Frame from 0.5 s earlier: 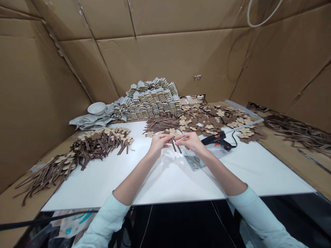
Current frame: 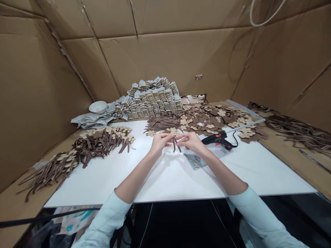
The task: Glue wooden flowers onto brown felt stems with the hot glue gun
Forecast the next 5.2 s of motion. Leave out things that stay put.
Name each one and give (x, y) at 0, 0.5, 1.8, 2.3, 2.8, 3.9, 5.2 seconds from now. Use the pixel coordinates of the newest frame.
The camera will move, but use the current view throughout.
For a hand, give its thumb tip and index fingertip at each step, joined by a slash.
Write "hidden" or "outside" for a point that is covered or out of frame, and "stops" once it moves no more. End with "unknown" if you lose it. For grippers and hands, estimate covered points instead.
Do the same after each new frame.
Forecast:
black hot glue gun: (217, 138) (217, 138) (217, 138) (217, 138) (217, 138) (221, 135) (194, 139)
brown felt stem: (176, 144) (178, 147) (167, 148) (151, 137) (156, 148) (164, 167) (166, 166)
light wooden flower: hidden hidden hidden (162, 142) (176, 156) stops
left hand: (176, 135)/(175, 136) (180, 139)/(176, 134) (170, 140)/(169, 139) (152, 131)/(151, 131) (159, 141)/(159, 140) (173, 166)/(174, 168) (168, 167)/(171, 172)
right hand: (177, 145)/(175, 141) (177, 137)/(175, 135) (174, 141)/(173, 143) (161, 141)/(161, 141) (178, 157)/(175, 157) (216, 141)/(221, 144) (198, 143)/(197, 142)

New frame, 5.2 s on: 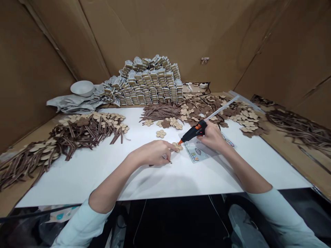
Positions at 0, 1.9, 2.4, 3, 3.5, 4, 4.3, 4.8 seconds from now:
black hot glue gun: (195, 131) (194, 133) (194, 130) (217, 131) (220, 131) stops
brown felt stem: (165, 160) hidden hidden (170, 157) (174, 157) (172, 153) (172, 153) (173, 150)
right hand: (199, 135)/(199, 134) (200, 136)/(197, 132) (206, 127)/(200, 128) (214, 137)/(214, 134) (225, 140)/(235, 128) (177, 138)/(176, 138) (176, 140)/(176, 143) (177, 137)/(178, 139)

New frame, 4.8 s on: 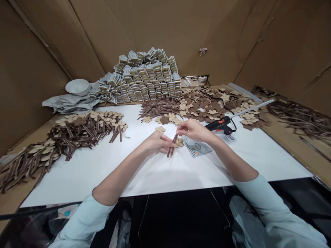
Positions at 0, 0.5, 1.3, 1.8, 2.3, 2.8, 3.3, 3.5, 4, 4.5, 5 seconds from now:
brown felt stem: (173, 145) (174, 143) (173, 148) (171, 149) (169, 149) (168, 147) (170, 146) (170, 147) (172, 148) (166, 148) (165, 146)
light wooden flower: (179, 143) (179, 143) (179, 143) (179, 143) (179, 143) (179, 143) (178, 142) (178, 143) (177, 142) (175, 140) (175, 137)
left hand: (179, 147)/(175, 146) (177, 150)/(175, 144) (181, 141)/(180, 143) (179, 142)/(178, 146) (177, 143)/(175, 147) (179, 142)/(174, 148) (180, 144)/(173, 149) (180, 145)/(172, 149) (180, 150)/(172, 153) (173, 146)/(170, 149) (171, 147)/(168, 150)
right hand: (177, 133)/(177, 135) (178, 134)/(178, 131) (178, 136)/(178, 132) (177, 138)/(177, 140) (177, 140)/(177, 141) (178, 140)/(179, 142) (178, 141)/(181, 143) (178, 143)/(183, 144) (179, 143)/(178, 136) (176, 138)/(174, 133) (176, 137)/(176, 125)

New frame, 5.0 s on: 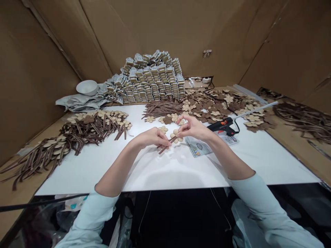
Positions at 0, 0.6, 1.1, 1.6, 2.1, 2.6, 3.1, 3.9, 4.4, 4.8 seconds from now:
brown felt stem: (167, 145) (170, 144) (170, 145) (166, 142) (167, 141) (167, 141) (171, 138) (171, 142) (168, 140) (170, 143)
light wooden flower: (177, 136) (178, 135) (178, 135) (175, 137) (175, 137) (175, 132) (176, 131) (177, 132) (174, 130) (174, 133)
left hand: (173, 146)/(170, 149) (172, 143)/(171, 144) (171, 142)/(172, 143) (174, 134)/(173, 137) (175, 132)/(174, 135) (175, 136)/(174, 134) (174, 144)/(173, 143) (176, 133)/(176, 136) (174, 130)/(173, 132) (174, 133)/(174, 132)
right hand: (177, 137)/(179, 125) (179, 136)/(183, 124) (180, 137)/(183, 123) (173, 137)/(176, 127) (173, 135)/(175, 125) (175, 132)/(181, 121) (177, 131)/(181, 121) (177, 134)/(182, 122) (174, 131)/(174, 124) (175, 134)/(172, 128)

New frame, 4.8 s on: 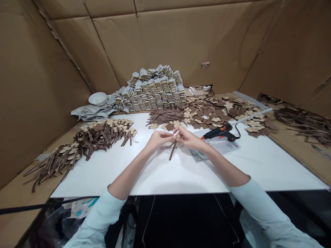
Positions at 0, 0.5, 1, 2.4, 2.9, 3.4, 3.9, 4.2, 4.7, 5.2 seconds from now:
brown felt stem: (173, 149) (153, 137) (143, 140) hidden hidden hidden hidden hidden hidden hidden
light wooden flower: (176, 139) (156, 127) (148, 131) hidden hidden hidden hidden hidden hidden hidden
light wooden flower: (166, 136) (166, 136) (166, 136) (167, 135) (178, 145) stops
brown felt stem: hidden hidden hidden hidden hidden hidden hidden (169, 118) (173, 133) (173, 131)
left hand: (176, 139)/(176, 138) (154, 127)/(153, 128) (147, 129)/(146, 130) (167, 136)/(167, 137) (180, 139)/(178, 140) (166, 120)/(167, 120) (164, 120)/(166, 121) (168, 117)/(169, 117) (180, 131)/(180, 131) (177, 130)/(176, 122)
right hand: (177, 140)/(174, 134) (178, 135)/(173, 125) (166, 140)/(166, 127) (232, 135)/(232, 137) (231, 137)/(230, 135) (227, 135)/(225, 138) (207, 130)/(205, 133) (196, 125)/(194, 127) (186, 124)/(182, 124) (181, 131)/(180, 127)

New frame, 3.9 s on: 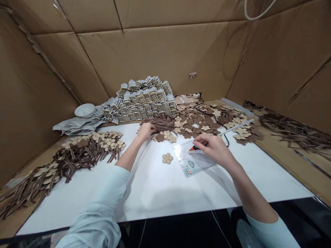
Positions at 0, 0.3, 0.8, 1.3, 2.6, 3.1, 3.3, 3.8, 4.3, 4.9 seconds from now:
brown felt stem: hidden (159, 128) (162, 146) (162, 145) (164, 154) (167, 157) (167, 154) (172, 152) (173, 148) (169, 150)
left hand: (155, 131)/(157, 131) (158, 128)/(159, 128) (169, 144)/(169, 144) (165, 145)/(165, 135) (169, 145)/(165, 138) (172, 151)/(169, 136) (170, 149)/(167, 140) (174, 149)/(175, 150) (176, 154)/(176, 155) (171, 157)/(174, 154)
right hand: (195, 143)/(194, 145) (185, 138)/(183, 139) (175, 136)/(171, 136) (170, 144)/(169, 139) (167, 141)/(165, 144) (169, 145)/(168, 148) (169, 145)/(167, 148) (173, 142)/(170, 144) (175, 139)/(174, 141) (173, 144)/(173, 143)

